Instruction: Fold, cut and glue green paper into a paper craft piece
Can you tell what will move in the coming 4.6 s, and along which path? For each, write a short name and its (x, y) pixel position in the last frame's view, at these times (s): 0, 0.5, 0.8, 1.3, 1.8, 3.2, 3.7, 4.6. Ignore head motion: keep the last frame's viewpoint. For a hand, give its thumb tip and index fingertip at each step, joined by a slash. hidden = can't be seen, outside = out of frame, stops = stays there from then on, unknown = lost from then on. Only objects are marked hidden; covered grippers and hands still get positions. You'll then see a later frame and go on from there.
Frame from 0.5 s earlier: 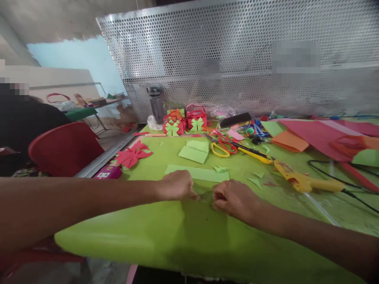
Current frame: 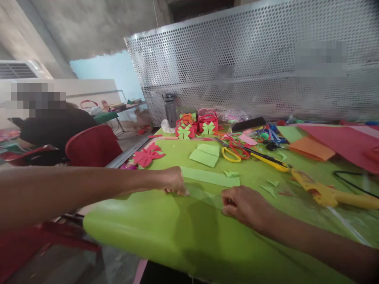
narrow folded green paper strip: (204, 196) (202, 195) (209, 200) (219, 200) (215, 202) (212, 204) stops
left hand: (189, 197)/(179, 194) (167, 183)/(160, 185) (194, 204)/(198, 203) (208, 206)/(207, 207) (202, 202)/(204, 208) (200, 196)/(196, 205) stops
right hand: (230, 210)/(231, 213) (229, 209)/(233, 213) (232, 219)/(235, 220) (251, 215)/(241, 217) (244, 210)/(243, 220) (248, 207)/(250, 217) (252, 205)/(255, 216) (252, 206)/(255, 214)

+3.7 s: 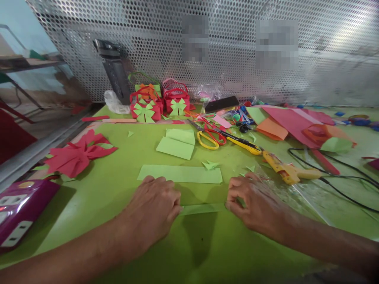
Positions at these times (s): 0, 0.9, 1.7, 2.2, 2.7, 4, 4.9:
narrow folded green paper strip: (191, 209) (191, 209) (206, 207) (204, 206) (200, 206) (199, 203) (199, 206)
left hand: (174, 202)/(170, 216) (176, 206)/(170, 218) (173, 208)/(201, 212) (177, 211)/(200, 210) (172, 209)/(195, 210) (172, 205)/(192, 205) (173, 207)/(192, 208)
right hand: (234, 200)/(240, 214) (234, 201)/(241, 212) (231, 199)/(228, 204) (230, 218)/(215, 208) (239, 203)/(235, 207) (239, 198)/(255, 207) (227, 210)/(239, 215)

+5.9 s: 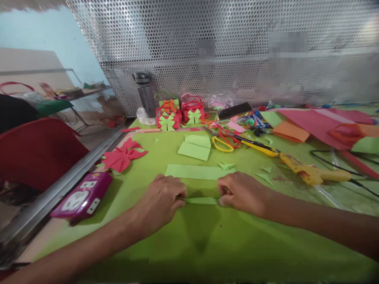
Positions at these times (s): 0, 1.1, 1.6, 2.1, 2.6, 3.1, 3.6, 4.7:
narrow folded green paper strip: (198, 200) (191, 202) (189, 203) (188, 204) (189, 203) (190, 203) (203, 202) (190, 202)
left hand: (182, 200)/(181, 204) (174, 201)/(170, 209) (170, 197)/(164, 208) (169, 201)/(163, 209) (169, 202)/(162, 210) (170, 203)/(182, 186) (167, 207)/(199, 203) (182, 193)/(178, 205)
right hand: (225, 201)/(225, 200) (219, 198)/(222, 207) (217, 197)/(222, 206) (216, 196)/(221, 206) (217, 197)/(221, 202) (218, 197)/(219, 199) (220, 196)/(212, 200) (211, 203)/(211, 208)

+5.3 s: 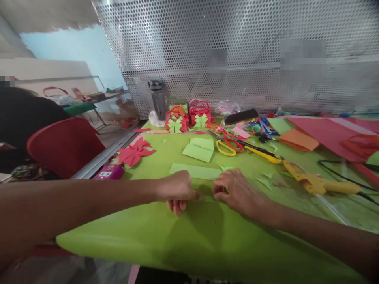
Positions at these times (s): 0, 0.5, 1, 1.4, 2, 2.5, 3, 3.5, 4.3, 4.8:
narrow folded green paper strip: (206, 198) (204, 199) (196, 199) (193, 199) (205, 200) (205, 190) (201, 170) (198, 161) stops
wide green paper strip: (201, 173) (201, 173) (201, 173) (201, 173) (201, 173) (201, 173) (201, 173) (201, 173) (201, 181) (200, 198)
left hand: (204, 201)/(186, 209) (201, 204)/(188, 207) (183, 203)/(169, 208) (160, 201)/(144, 208) (197, 208)/(194, 201) (193, 192)/(194, 195) (174, 171)/(179, 179) (180, 165)/(179, 165) (192, 187)/(190, 186) (181, 198)/(179, 206)
right hand: (218, 194)/(220, 201) (218, 194)/(220, 202) (218, 194)/(221, 202) (218, 194)/(221, 202) (220, 201)/(221, 205) (223, 197)/(214, 199) (235, 178)/(227, 185) (220, 156)/(221, 164) (214, 190)/(213, 191) (230, 199)/(223, 201)

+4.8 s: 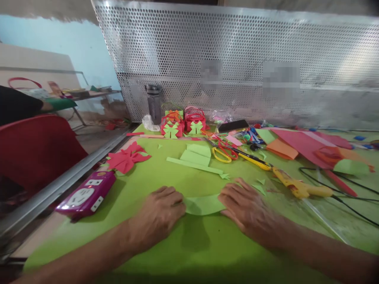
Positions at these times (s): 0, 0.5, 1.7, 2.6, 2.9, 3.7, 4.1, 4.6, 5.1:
wide green paper strip: (201, 205) (197, 205) (201, 203) (199, 203) (199, 203) (197, 204) (199, 204) (197, 200) (193, 202)
left hand: (183, 207)/(179, 215) (180, 207)/(179, 219) (188, 203)/(181, 215) (184, 202)/(183, 211) (183, 199)/(184, 209) (186, 209)/(205, 212) (180, 207)/(193, 212) (189, 206)/(196, 211) (189, 207)/(193, 214)
right hand: (230, 205)/(223, 207) (211, 227)/(215, 214) (223, 203)/(229, 213) (227, 205)/(233, 214) (231, 204)/(232, 213) (222, 218)/(206, 210) (245, 215)/(230, 208) (217, 199)/(214, 205) (202, 208)/(214, 207)

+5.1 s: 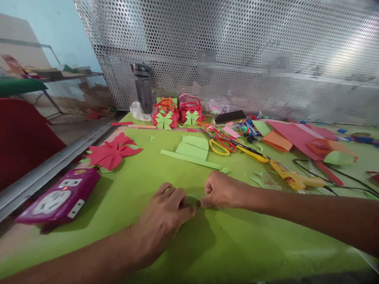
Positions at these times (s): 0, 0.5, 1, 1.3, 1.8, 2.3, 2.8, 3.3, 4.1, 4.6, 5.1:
wide green paper strip: (192, 201) (196, 198) (198, 199) (195, 204) (180, 204) (180, 204) (179, 205) (180, 204) (185, 202) (181, 204) (196, 204)
left hand: (188, 206)/(192, 213) (182, 204)/(191, 211) (185, 202)/(192, 212) (184, 203)/(193, 206) (154, 206)/(151, 215) (151, 204)/(147, 216) (150, 206)/(145, 216) (150, 205)/(147, 216) (163, 215)/(195, 209) (125, 223)/(160, 213) (190, 210)/(187, 220)
right hand: (201, 205)/(214, 204) (228, 197)/(240, 202) (228, 182)/(230, 190) (209, 204)/(205, 204) (209, 203)/(210, 207) (209, 202)/(211, 207) (208, 202)/(211, 208) (210, 202)/(212, 207) (208, 201)/(201, 195) (208, 202)/(203, 198) (209, 200)/(201, 196)

